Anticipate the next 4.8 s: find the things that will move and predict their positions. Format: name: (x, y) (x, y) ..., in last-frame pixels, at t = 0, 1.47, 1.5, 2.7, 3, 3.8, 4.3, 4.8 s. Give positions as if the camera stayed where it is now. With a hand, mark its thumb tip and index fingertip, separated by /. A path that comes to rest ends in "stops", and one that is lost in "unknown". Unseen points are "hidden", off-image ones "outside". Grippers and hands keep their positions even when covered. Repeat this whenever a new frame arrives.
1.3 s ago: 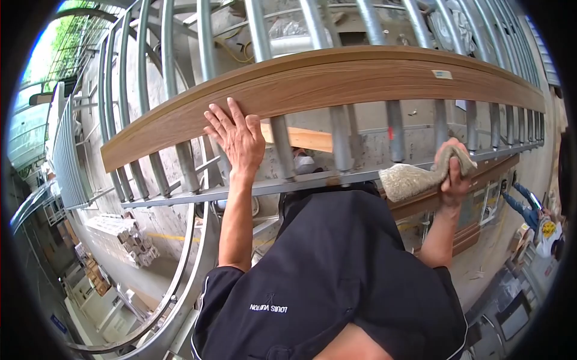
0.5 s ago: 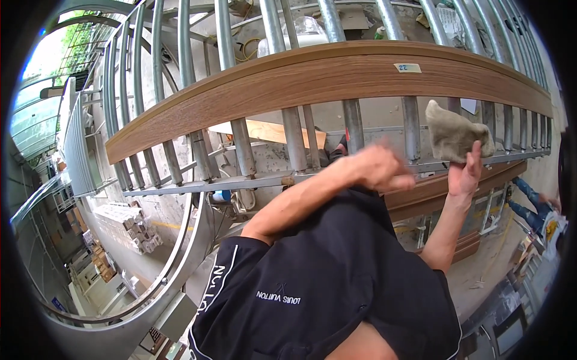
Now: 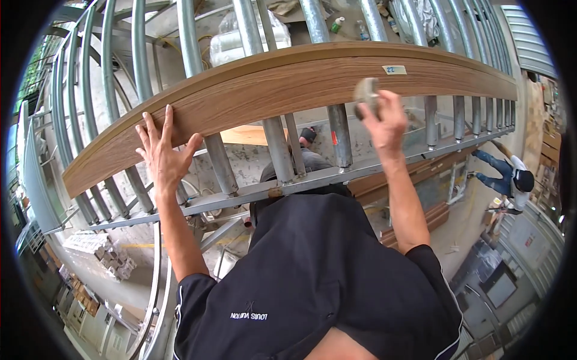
beige wiping cloth: (366, 95) (244, 124) (239, 125) (187, 140) (357, 111) (424, 128) (421, 134) (382, 144)
left hand: (199, 137)/(170, 107) (202, 144)/(166, 106) (202, 144)/(165, 106) (193, 153)/(182, 111) (191, 155)/(183, 113) (340, 129)/(333, 100) (407, 151)/(415, 135) (375, 145)/(367, 132)
right hand: (360, 107)/(365, 97) (275, 127)/(266, 124) (267, 129)/(259, 126) (201, 136)/(196, 136) (363, 108)/(364, 93) (441, 131)/(435, 110) (439, 155)/(467, 127) (390, 144)/(395, 137)

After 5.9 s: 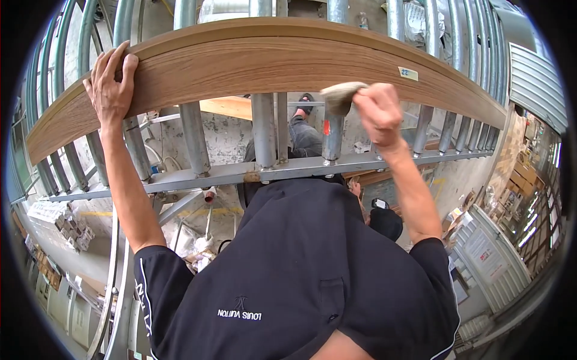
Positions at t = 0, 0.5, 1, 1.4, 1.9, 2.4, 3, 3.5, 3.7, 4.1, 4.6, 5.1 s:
beige wiping cloth: (341, 96) (385, 104) (249, 101) (198, 103) (410, 109) (424, 113) (432, 112) (434, 115) (395, 99) (421, 108) (430, 110) (305, 95)
left hand: (131, 58)/(125, 43) (136, 57)/(131, 42) (144, 54)/(140, 37) (145, 52)/(141, 37) (138, 54)/(134, 40) (129, 56)/(125, 43) (116, 63)/(114, 50) (107, 67)/(106, 55) (104, 68)/(103, 57) (105, 69)/(103, 57) (111, 65)/(109, 53) (120, 59)/(121, 51)
right hand: (358, 100)/(357, 96) (400, 105)/(401, 100) (276, 99)/(280, 101) (223, 106)/(228, 106) (423, 108)/(423, 105) (438, 111)/(440, 110) (445, 113)/(446, 111) (448, 114)/(448, 112) (409, 111)/(410, 112) (433, 110)/(434, 112) (438, 113)/(440, 112) (320, 100)/(323, 100)

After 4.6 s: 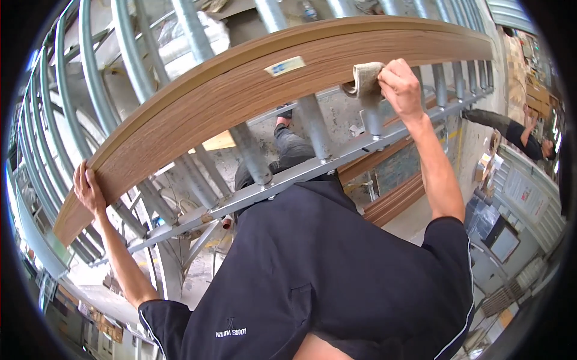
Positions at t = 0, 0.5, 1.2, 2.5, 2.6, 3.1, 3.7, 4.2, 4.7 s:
beige wiping cloth: (365, 82) (200, 146) (177, 167) (104, 174) (118, 172) (81, 201) (83, 198) (165, 116) (323, 25)
left hand: (87, 170)/(83, 161) (89, 167)/(88, 158) (75, 186)/(74, 160) (99, 210)/(82, 215) (103, 206)/(90, 211) (108, 200)/(96, 207) (112, 196)/(99, 202) (106, 207)/(99, 205) (126, 193)/(103, 200)
right hand: (378, 80)/(378, 79) (215, 144)/(213, 145) (189, 153)/(177, 150) (101, 167)/(85, 167) (113, 157)/(94, 159) (76, 197)/(71, 192) (79, 190)/(77, 188) (171, 96)/(173, 88) (330, 13)/(338, 7)

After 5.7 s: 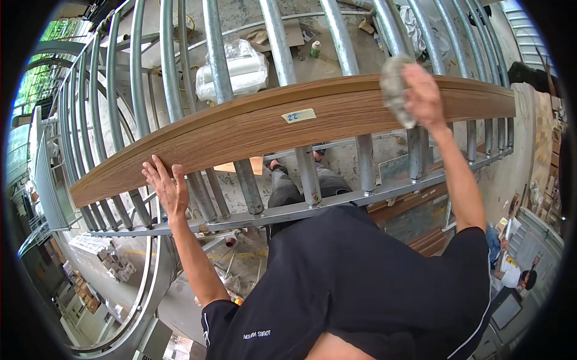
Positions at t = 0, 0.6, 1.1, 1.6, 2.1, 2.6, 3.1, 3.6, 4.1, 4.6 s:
beige wiping cloth: (397, 90) (387, 116) (321, 129) (284, 145) (260, 173) (403, 127) (380, 118) (412, 95) (439, 82) (292, 95)
left hand: (176, 165)/(153, 156) (173, 167)/(149, 158) (179, 167)/(151, 157) (178, 172)/(153, 158) (188, 171)/(156, 157) (174, 173)/(154, 157) (172, 143)/(154, 137) (183, 138)/(155, 136) (182, 144)/(154, 139) (176, 145)/(149, 141)
right hand: (403, 91)/(402, 74) (396, 128)/(388, 111) (331, 149)/(325, 142) (297, 160)/(288, 157) (273, 183)/(261, 181) (414, 133)/(412, 121) (395, 126)/(395, 120) (418, 97)/(418, 89) (436, 69)/(438, 67) (300, 76)/(307, 72)

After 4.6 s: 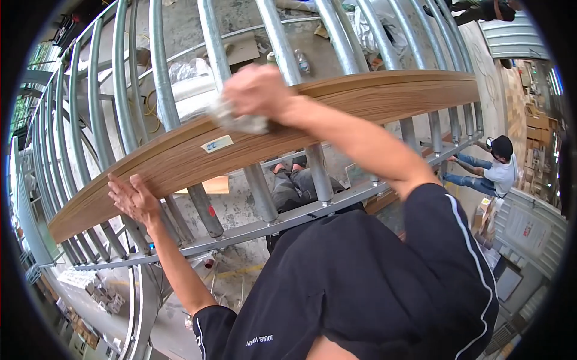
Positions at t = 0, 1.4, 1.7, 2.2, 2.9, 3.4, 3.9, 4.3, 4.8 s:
beige wiping cloth: (236, 113) (404, 108) (453, 96) (440, 81) (455, 81) (450, 82) (453, 94) (458, 94) (459, 99)
left hand: (134, 176)/(110, 174) (315, 121)/(303, 90) (341, 115)/(319, 83) (335, 120)/(324, 88) (331, 120)/(314, 89) (315, 120)/(297, 90) (310, 120)/(290, 88) (313, 117)/(292, 86) (447, 106)/(455, 100)
right hand: (241, 93)/(249, 88) (405, 126)/(402, 108) (454, 99)/(457, 84) (436, 76)/(435, 70) (448, 77)/(450, 70) (445, 80)/(449, 67) (444, 98)/(458, 90) (453, 92)/(465, 90) (465, 113)/(466, 107)

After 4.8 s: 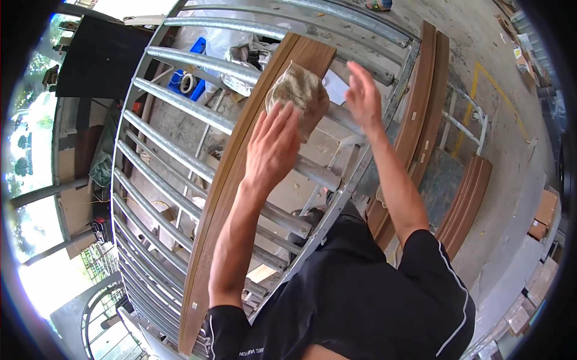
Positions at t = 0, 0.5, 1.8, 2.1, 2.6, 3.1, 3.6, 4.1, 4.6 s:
beige wiping cloth: (298, 97) (321, 79) (301, 112) (304, 106) (308, 99) (287, 133) (268, 157) stops
long wood-grain plank with a sticker: (191, 319) (249, 126) (235, 159) (236, 155) (233, 162) (212, 213) (193, 263) (192, 260) (192, 258)
left hand: (290, 136)/(291, 113) (323, 64)/(317, 56) (300, 112)/(301, 91) (308, 104)/(311, 84) (309, 102)/(312, 82) (287, 134)/(294, 122) (275, 164)/(280, 154) (274, 169)/(280, 158) (273, 173)/(280, 162)
right hand: (345, 77)/(344, 62) (340, 54)/(327, 49) (322, 62)/(309, 73) (317, 70)/(311, 71) (316, 78)/(309, 75) (313, 96)/(314, 90) (292, 138)/(296, 129) (294, 128)/(299, 120) (298, 123)/(303, 114)

